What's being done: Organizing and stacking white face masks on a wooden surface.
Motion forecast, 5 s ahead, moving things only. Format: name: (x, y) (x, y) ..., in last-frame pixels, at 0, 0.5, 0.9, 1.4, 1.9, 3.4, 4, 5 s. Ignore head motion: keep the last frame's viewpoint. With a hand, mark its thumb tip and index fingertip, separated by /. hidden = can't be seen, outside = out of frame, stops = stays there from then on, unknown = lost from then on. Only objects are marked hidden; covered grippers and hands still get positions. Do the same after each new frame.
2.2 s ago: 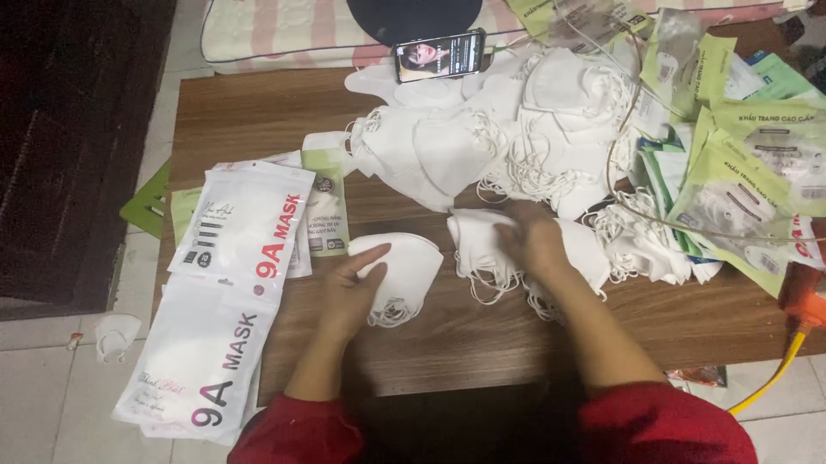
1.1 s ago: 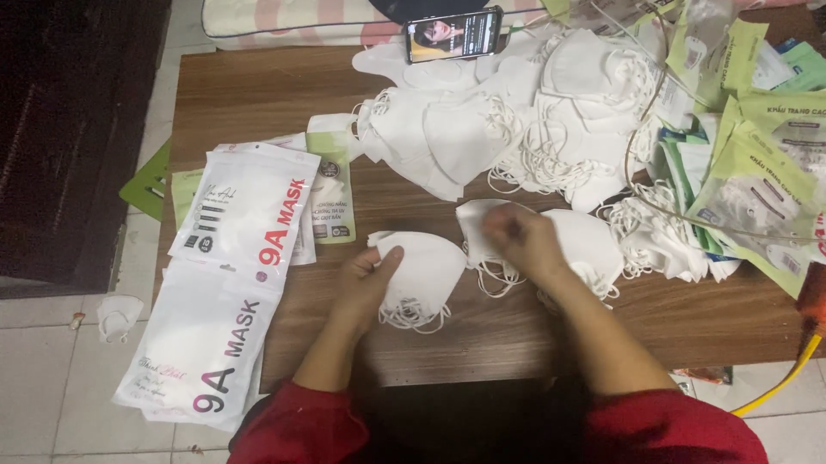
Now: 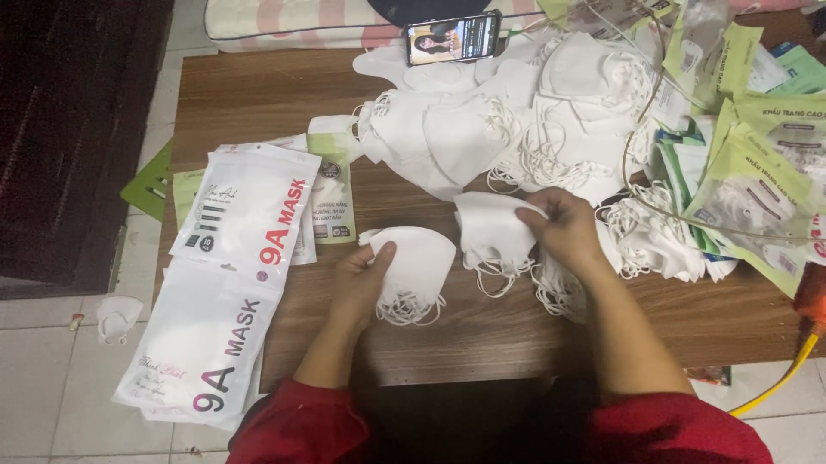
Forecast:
stack of white face masks: (412, 269) (418, 273) (426, 278) (427, 279) (420, 272) (427, 277) (418, 284) (434, 296)
white face mask: (497, 229) (445, 261) (436, 269) (432, 270) hidden hidden hidden hidden
white face mask: hidden (497, 223) (497, 223) (497, 223) (490, 235) (434, 265) hidden hidden
left hand: (390, 247)/(389, 246) (398, 249)/(402, 249) (406, 253)/(412, 254) (404, 255)/(409, 256) (390, 250)/(395, 249) (401, 253)/(403, 253) (380, 235)/(397, 239) (444, 323)/(425, 253)
right hand: (516, 217)/(524, 207) (468, 248)/(474, 245) (459, 256)/(464, 252) (456, 258)/(460, 252) (507, 238)/(516, 203) (458, 249)/(458, 245) (442, 278)/(442, 263) (454, 308)/(446, 291)

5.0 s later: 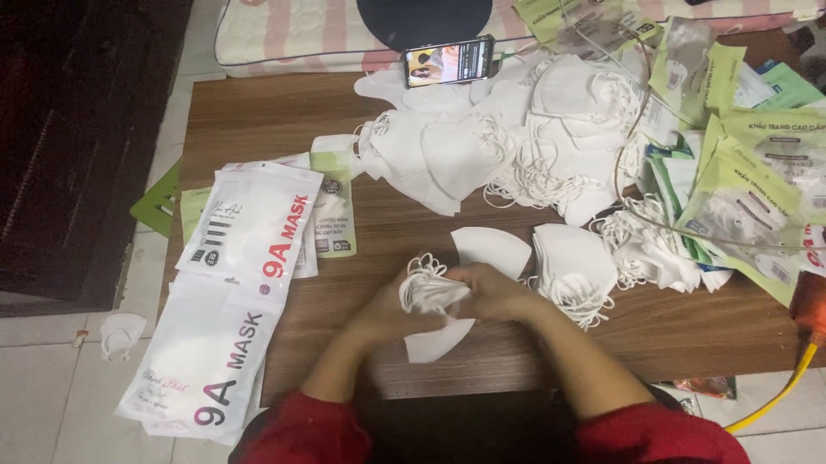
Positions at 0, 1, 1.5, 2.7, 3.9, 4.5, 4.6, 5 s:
stack of white face masks: (432, 307) (422, 287) (422, 286) (427, 290) stops
left hand: (442, 332)/(423, 265) (404, 258)/(420, 258) (402, 259)/(416, 259) (404, 264)/(420, 262) (403, 260)/(420, 259) (406, 272)/(413, 266) stops
right hand: (451, 318)/(444, 301) (461, 281)/(453, 254) (448, 287)/(441, 264) (456, 269)/(441, 257) (446, 301)/(437, 252) (450, 286)/(441, 258) (451, 284)/(444, 258) (450, 278)/(437, 255)

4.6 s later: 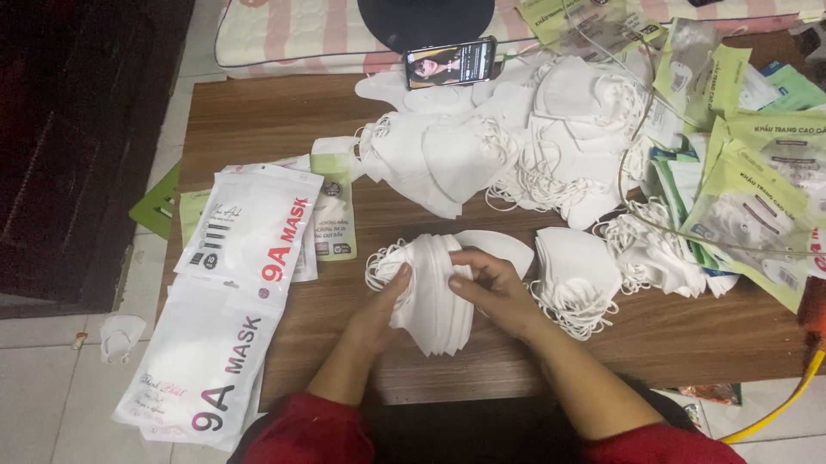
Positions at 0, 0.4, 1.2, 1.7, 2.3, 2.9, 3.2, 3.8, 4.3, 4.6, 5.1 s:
stack of white face masks: (429, 291) (430, 292) (430, 292) (430, 293) (432, 293) (432, 290) (415, 293) (421, 298) (312, 244) (292, 245) (281, 253)
green plastic mask pouch: (750, 215) (750, 215) (750, 215) (750, 215) (750, 215) (750, 215) (750, 215) (750, 215) (774, 206) (767, 189) (575, 148)
left hand: (410, 272)/(417, 267) (412, 270)/(421, 265) (407, 271)/(418, 266) (408, 269)/(421, 266) (412, 267)/(424, 262) (412, 270)/(422, 263) (431, 282)/(397, 266) (404, 321)/(408, 273) (291, 251)/(306, 231) (273, 254)/(287, 229) (255, 267)/(274, 238)
right hand: (453, 287)/(445, 260) (452, 280)/(438, 258) (452, 284)/(439, 251) (445, 291)/(438, 258) (443, 290)/(436, 257) (450, 277)/(443, 240) (441, 293)/(463, 228) (479, 284)/(461, 275) (692, 221)/(698, 222) (715, 229)/(721, 208) (571, 245)/(569, 230)

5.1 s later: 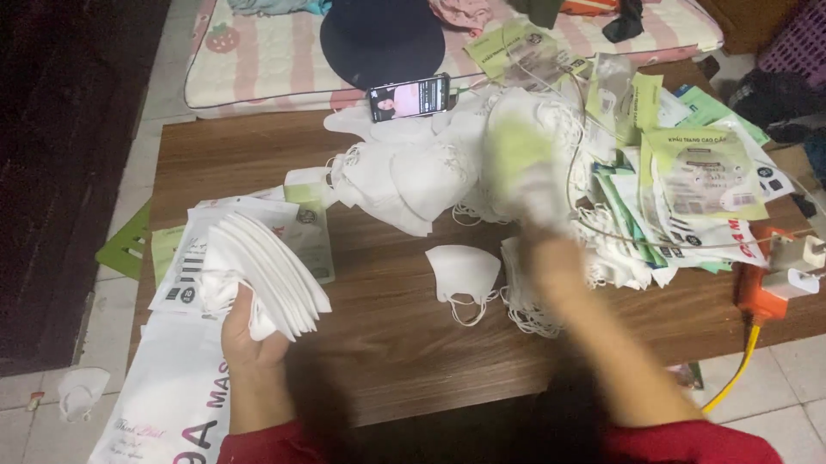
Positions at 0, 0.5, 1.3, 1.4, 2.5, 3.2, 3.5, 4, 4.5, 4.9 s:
stack of white face masks: (265, 277) (366, 272) (539, 202) (541, 202) (437, 284) (441, 309) (446, 303) (435, 294) (433, 316) (277, 200)
green plastic mask pouch: (527, 168) (417, 297) (421, 295) (424, 296) (372, 292) (377, 276) (384, 266) (440, 287) (445, 312) (283, 195)
left hand: (239, 291)/(257, 263) (352, 295)/(353, 280) (405, 271)/(381, 231) (400, 270)/(380, 239) (398, 296)/(400, 295) (413, 298)/(415, 271) (424, 306)/(432, 276) (495, 345)/(488, 311) (392, 267)/(378, 239) (254, 234)/(248, 208)
right hand: (532, 250)/(528, 237) (404, 351)/(396, 292) (552, 207)/(555, 196) (553, 206)/(555, 194) (438, 286)/(451, 271) (419, 319)/(426, 293) (426, 305)/(432, 295) (469, 293)/(462, 283) (476, 272)/(469, 263) (485, 256)/(479, 249)

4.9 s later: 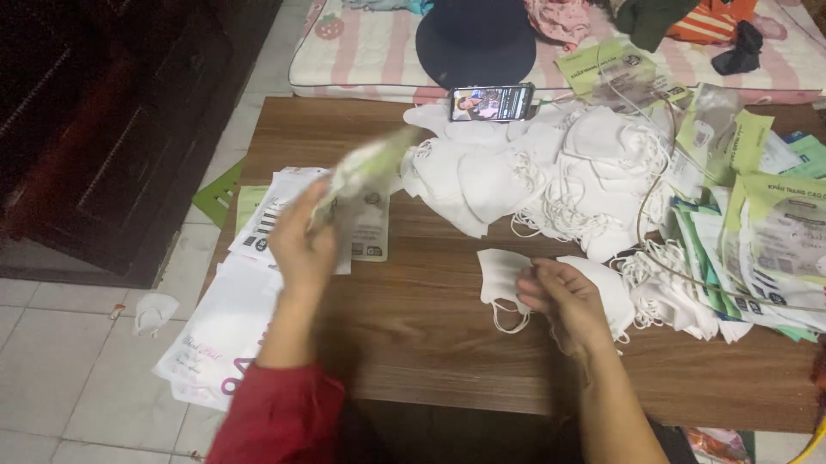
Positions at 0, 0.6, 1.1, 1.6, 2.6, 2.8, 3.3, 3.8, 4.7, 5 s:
stack of white face masks: (355, 180) (349, 168) (358, 159) stops
green plastic mask pouch: (361, 177) (354, 164) (362, 156) stops
white face mask: (506, 276) (506, 276) (506, 275) (474, 313) (472, 301) (474, 299) (473, 297) (466, 294) (472, 307) (474, 308)
white face mask: hidden hidden hidden (583, 288) (583, 288) (583, 288) (568, 281) (572, 282) (492, 324) (492, 324)
left hand: (328, 208)/(328, 184) (406, 229)/(406, 192) (450, 299)/(459, 290) (450, 296)/(453, 296) (441, 286)/(450, 287) (441, 285)/(448, 286) (439, 281)/(448, 280) (440, 281)/(448, 281) (458, 300)/(466, 295) (457, 301)/(463, 296)
right hand: (542, 270)/(537, 262) (559, 271)/(561, 259) (508, 273)/(515, 245) (467, 314)/(473, 299) (573, 284)/(571, 262) (590, 298)/(589, 264) (568, 295)/(575, 260) (567, 298)/(576, 282) (484, 311)/(489, 308) (482, 312)/(485, 304)

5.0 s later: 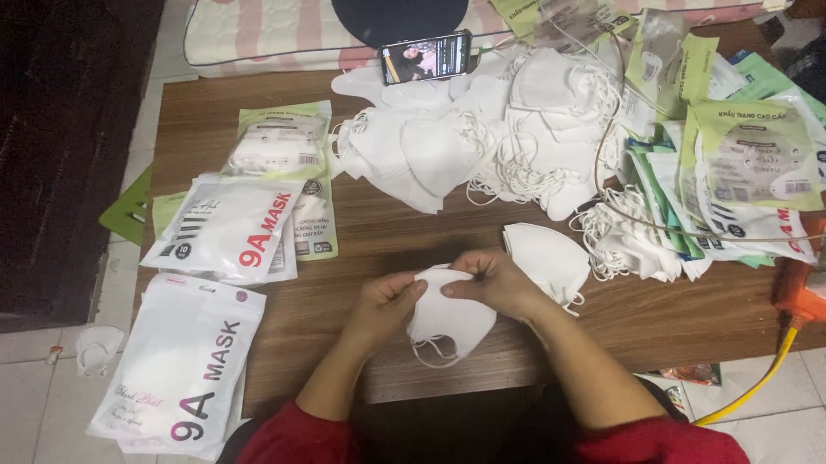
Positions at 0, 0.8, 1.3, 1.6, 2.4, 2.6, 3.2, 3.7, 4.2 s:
white face mask: (549, 256) (549, 256) (541, 259) (482, 288) (449, 305) (443, 301) hidden hidden hidden
white face mask: hidden hidden hidden (547, 254) (547, 254) (547, 254) (547, 254) (500, 284) (454, 306)
left hand: (417, 286)/(425, 279) (396, 267)/(406, 263) (398, 268)/(404, 263) (402, 271)/(410, 265) (424, 288)/(426, 276) (423, 285)/(427, 276) (399, 272)/(406, 266) (401, 273)/(408, 266) (419, 282)/(427, 275)
right hand: (446, 293)/(449, 284) (536, 258)/(543, 218) (536, 252)/(544, 238) (485, 273)/(485, 260) (446, 284)/(447, 280) (442, 287)/(448, 269) (538, 256)/(539, 230) (508, 263)/(507, 257) (455, 287)/(457, 279)

